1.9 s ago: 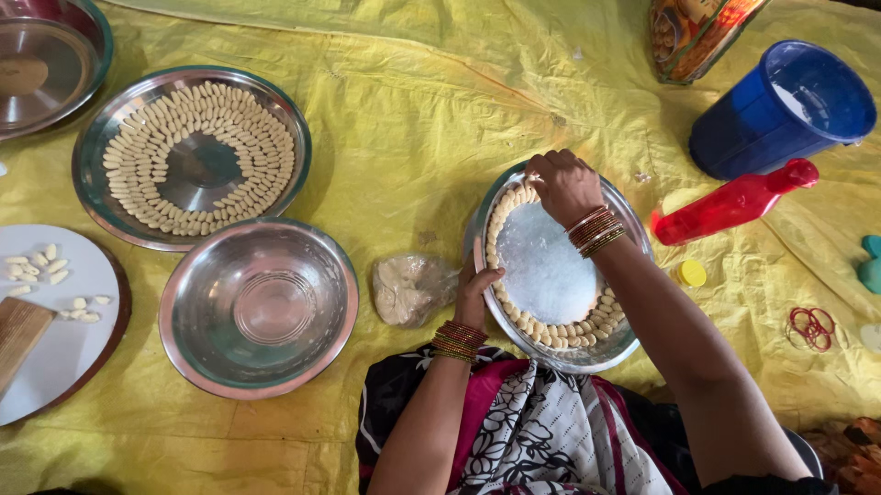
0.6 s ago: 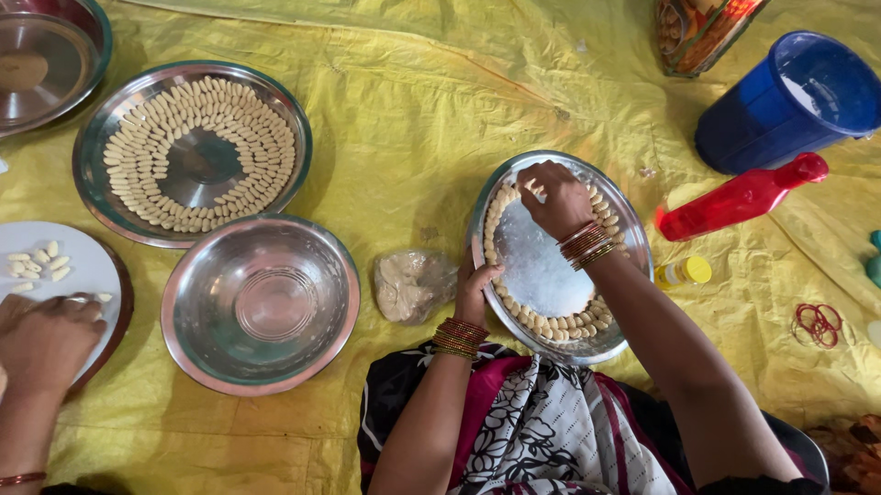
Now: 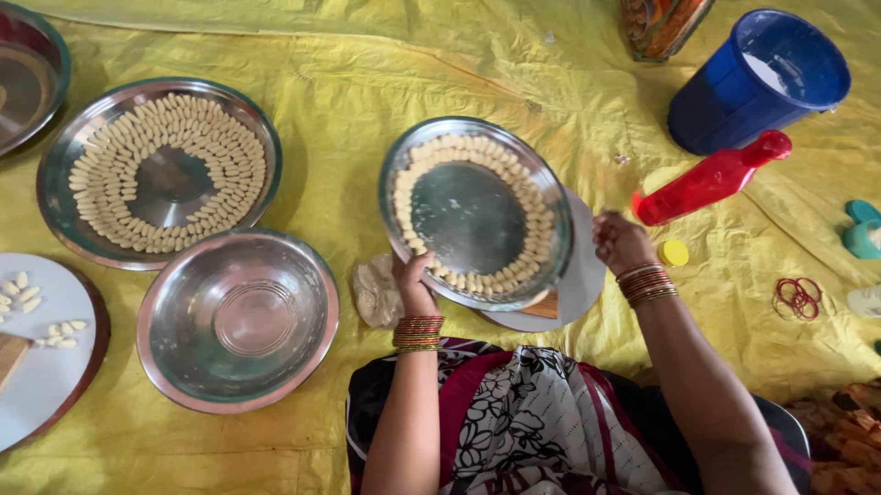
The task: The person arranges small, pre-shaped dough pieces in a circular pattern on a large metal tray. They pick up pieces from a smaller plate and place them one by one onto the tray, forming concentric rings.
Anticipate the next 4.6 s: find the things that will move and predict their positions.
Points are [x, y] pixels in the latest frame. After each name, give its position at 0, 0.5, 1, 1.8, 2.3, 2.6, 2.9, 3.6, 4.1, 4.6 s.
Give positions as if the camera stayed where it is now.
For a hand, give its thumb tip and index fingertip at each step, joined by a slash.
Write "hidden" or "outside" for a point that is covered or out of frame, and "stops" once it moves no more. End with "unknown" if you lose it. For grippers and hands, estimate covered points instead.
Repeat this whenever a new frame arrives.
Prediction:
round steel tray with a ring of dough pieces: [476, 213] [438, 204] [449, 207] [517, 236] [527, 243] [527, 242] [527, 243] [460, 206] [440, 203] [486, 216]
small oval dough piece: hidden [561, 242] [566, 243] [513, 191] [479, 171] [471, 172] [474, 174] hidden hidden hidden
small oval dough piece: hidden hidden hidden hidden hidden hidden hidden hidden [564, 236] [522, 184]
left hand: [428, 256]/[410, 226] [399, 261]/[382, 239] [407, 260]/[385, 231] [454, 264]/[448, 232] [459, 266]/[448, 228] [460, 266]/[443, 227] [459, 268]/[444, 228] [416, 259]/[398, 233] [402, 258]/[389, 245] [435, 259]/[423, 230]
right hand: [606, 216]/[599, 218] [564, 242]/[572, 235] [572, 241]/[578, 238] [518, 192]/[521, 186] [478, 173]/[477, 168] [475, 171]/[473, 167] [480, 169]/[477, 166] [585, 221]/[585, 218] [564, 234]/[572, 229] [525, 187]/[524, 172]

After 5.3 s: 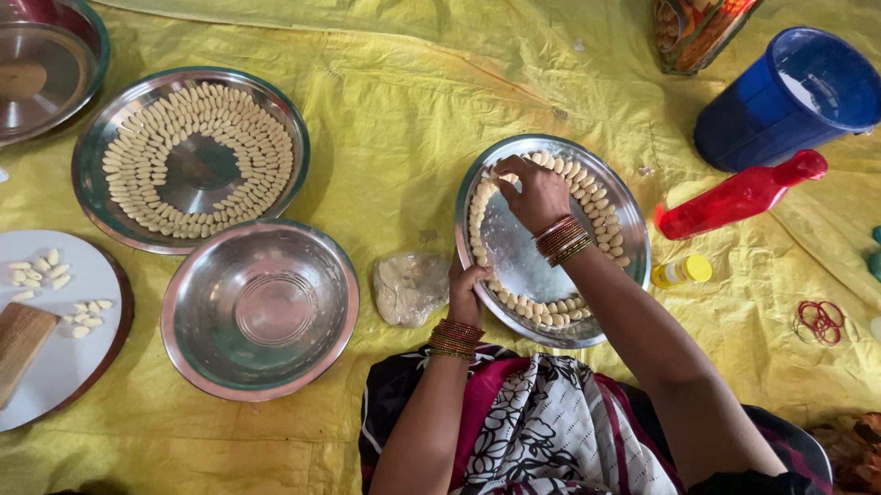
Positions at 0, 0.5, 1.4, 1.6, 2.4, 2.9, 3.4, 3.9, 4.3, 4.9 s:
round steel tray with a ring of dough pieces: [552, 241] [552, 243] [535, 230] [521, 221] [430, 195] [439, 199] [451, 220] [431, 217] [445, 208] [459, 210]
left hand: [482, 271]/[473, 232] [483, 269]/[475, 231] [471, 263]/[463, 229] [462, 261]/[452, 232] [402, 270]/[395, 256] [410, 273]/[393, 258] [424, 290]/[400, 266] [408, 285]/[401, 278] [418, 278]/[402, 258] [428, 282]/[401, 253]
right hand: [499, 181]/[499, 170] [497, 180]/[493, 171] [541, 211]/[539, 200] [605, 236]/[602, 221] [595, 273]/[596, 272] [612, 263]/[609, 264] [588, 278]/[584, 269] [566, 269]/[569, 259] [538, 276]/[539, 260] [544, 279]/[547, 271]

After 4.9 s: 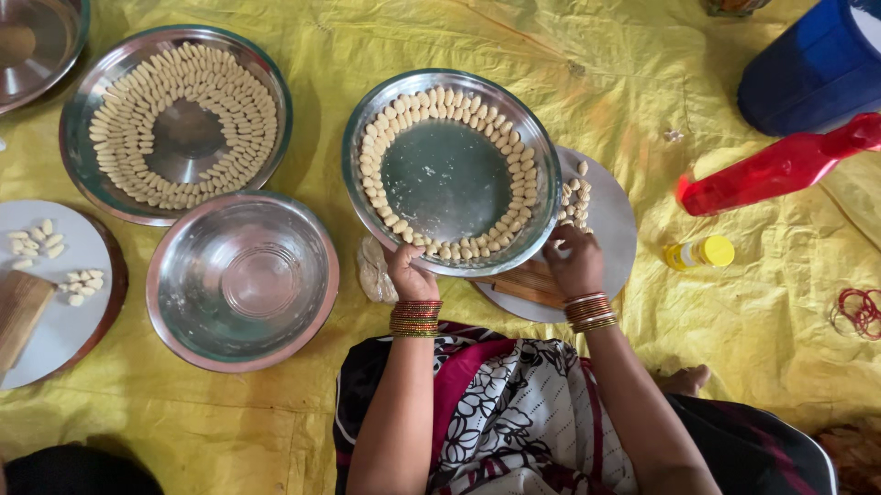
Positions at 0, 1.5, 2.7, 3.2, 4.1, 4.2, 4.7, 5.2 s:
round steel tray with a ring of dough pieces: [452, 172] [529, 204] [447, 169] [494, 186] [533, 207] [534, 207] [508, 192] [460, 173]
small oval dough piece: [556, 243] [512, 263] [461, 232] [490, 251] [512, 270] [513, 269] [497, 258] [469, 238]
small oval dough piece: hidden hidden [588, 235] [599, 218] [524, 270] [524, 270] [507, 261] [480, 238]
left hand: [415, 250]/[392, 217] [453, 258]/[451, 233] [398, 248]/[389, 227] [431, 253]/[421, 224] [453, 261]/[452, 241] [454, 261]/[454, 241] [436, 256]/[432, 228] [409, 253]/[398, 232]
right hand: [547, 247]/[550, 238] [523, 266]/[513, 250] [594, 241]/[596, 231] [609, 225]/[606, 213] [531, 273]/[523, 264] [529, 271]/[525, 261] [637, 222]/[635, 215] [586, 252]/[594, 242]

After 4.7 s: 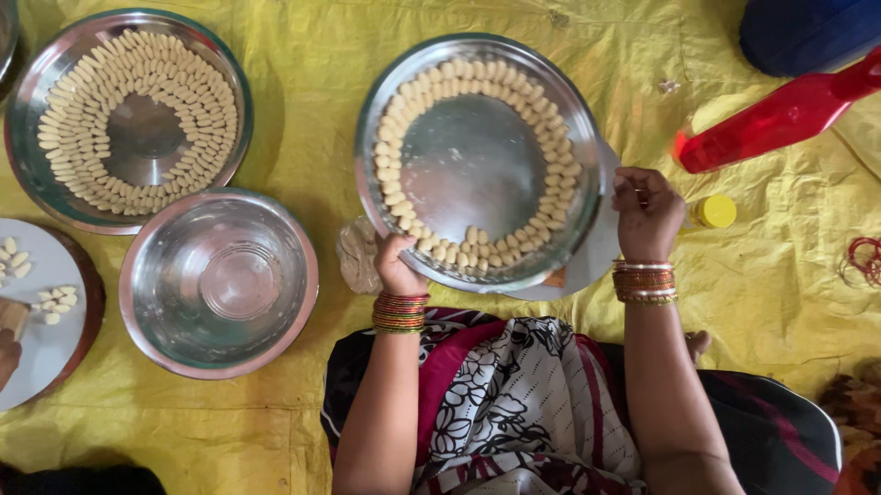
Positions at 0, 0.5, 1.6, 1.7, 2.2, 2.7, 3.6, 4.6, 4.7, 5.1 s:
round steel tray with a ring of dough pieces: [479, 162] [426, 145] [494, 169] [494, 170] [493, 168] [434, 144] [434, 148] [486, 166] stops
small oval dough piece: [472, 235] [442, 216] [481, 240] [481, 241] [480, 239] [446, 218] [445, 218] [481, 237] stops
small oval dough piece: [483, 238] [453, 214] [490, 244] [491, 245] [489, 242] [457, 217] [456, 218] [491, 240] stops
small oval dough piece: hidden [568, 209] [501, 241] [501, 242] [500, 240] [467, 211] [466, 212] [500, 236] stops
small oval dough piece: hidden hidden hidden hidden hidden hidden [562, 200] [512, 225] stops
left hand: [406, 239]/[401, 208] [378, 238]/[366, 215] [418, 242]/[410, 204] [419, 243]/[411, 204] [416, 241]/[408, 203] [379, 236]/[369, 210] [381, 234]/[369, 203] [424, 244]/[409, 199] stops
right hand: [622, 183]/[619, 176] [572, 218]/[580, 207] [509, 243]/[503, 233] [509, 245]/[503, 234] [517, 234]/[509, 223] [595, 204]/[597, 194] [564, 208]/[572, 204] [515, 232]/[517, 222] [514, 233]/[514, 226] [518, 236]/[511, 216]

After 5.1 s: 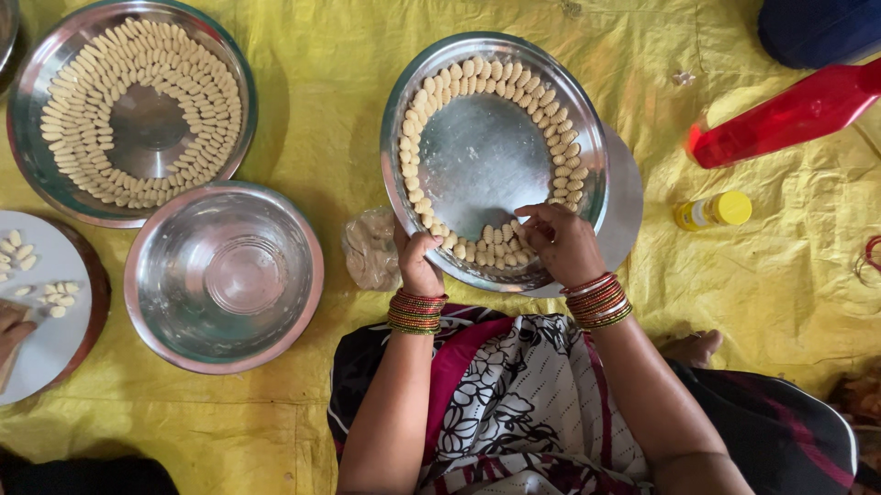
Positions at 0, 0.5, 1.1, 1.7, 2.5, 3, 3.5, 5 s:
round steel tray with a ring of dough pieces: [494, 161] [493, 161] [492, 159] [492, 159] [492, 160] [492, 160] [493, 163] [413, 133]
small oval dough piece: [487, 234] [487, 233] [486, 232] [486, 233] [486, 232] [487, 232] [486, 235] [435, 202]
small oval dough piece: [497, 237] [497, 236] [496, 234] [496, 236] [496, 235] [496, 235] [495, 238] [447, 200]
small oval dough piece: [507, 232] [507, 232] [506, 230] [505, 232] [506, 231] [506, 231] [505, 235] [456, 193]
small oval dough piece: [518, 227] [516, 227] [517, 226] [516, 228] [518, 227] [521, 223] [516, 231] [463, 187]
left hand: [430, 238]/[416, 193] [430, 238]/[415, 193] [428, 236]/[414, 192] [428, 237]/[414, 193] [426, 236]/[413, 194] [427, 238]/[411, 195] [427, 238]/[414, 194] [369, 231]/[357, 205]
right hand: [527, 232]/[521, 212] [522, 235]/[524, 223] [524, 228]/[522, 213] [520, 232]/[520, 218] [517, 237]/[521, 221] [526, 227]/[526, 212] [517, 236]/[515, 224] [567, 210]/[569, 201]

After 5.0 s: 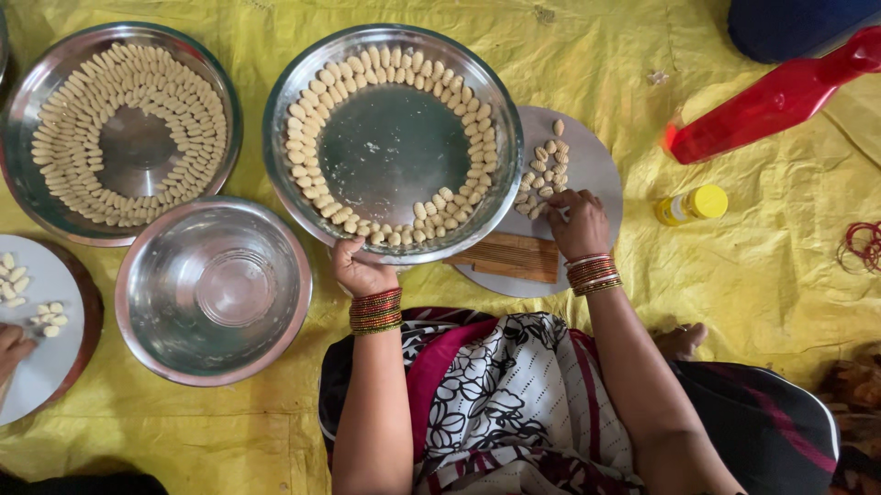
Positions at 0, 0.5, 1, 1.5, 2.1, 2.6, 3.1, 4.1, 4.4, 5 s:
round steel tray with a ring of dough pieces: [394, 144] [422, 152] [455, 162] [514, 190] [517, 194] [488, 175] [388, 138] [513, 183] [533, 201] [530, 200]
small oval dough piece: [420, 210] [436, 221] [459, 233] hidden hidden [474, 245] [416, 203] hidden hidden hidden
small oval dough piece: [431, 208] [447, 221] [468, 236] hidden hidden [484, 248] [426, 201] hidden hidden hidden
small oval dough piece: [439, 201] [455, 215] [478, 231] hidden hidden [493, 245] [435, 194] hidden hidden hidden
small oval dough piece: [446, 194] [463, 210] [486, 227] hidden hidden [504, 244] [443, 187] hidden hidden hidden
small oval dough piece: [545, 208] [548, 206] [562, 184] [484, 248] [482, 258] [463, 244] [405, 209] hidden hidden hidden
small oval dough piece: hidden hidden hidden hidden hidden hidden [556, 184] [489, 240] [485, 251] [480, 256]
left hand: [355, 242]/[343, 217] [374, 244]/[358, 210] [396, 245]/[382, 207] [436, 254]/[437, 219] [441, 255]/[438, 209] [407, 250]/[401, 214] [353, 238]/[339, 212] [433, 246]/[434, 221] [448, 256]/[445, 206] [447, 253]/[442, 199]
right hand: [552, 211]/[553, 203] [548, 214]/[547, 202] [577, 194]/[572, 181] [498, 250]/[485, 243] [489, 261]/[477, 251] [631, 170]/[633, 159] [559, 201]/[561, 179] [499, 246]/[490, 232] [492, 251]/[481, 244] [495, 256]/[479, 248]

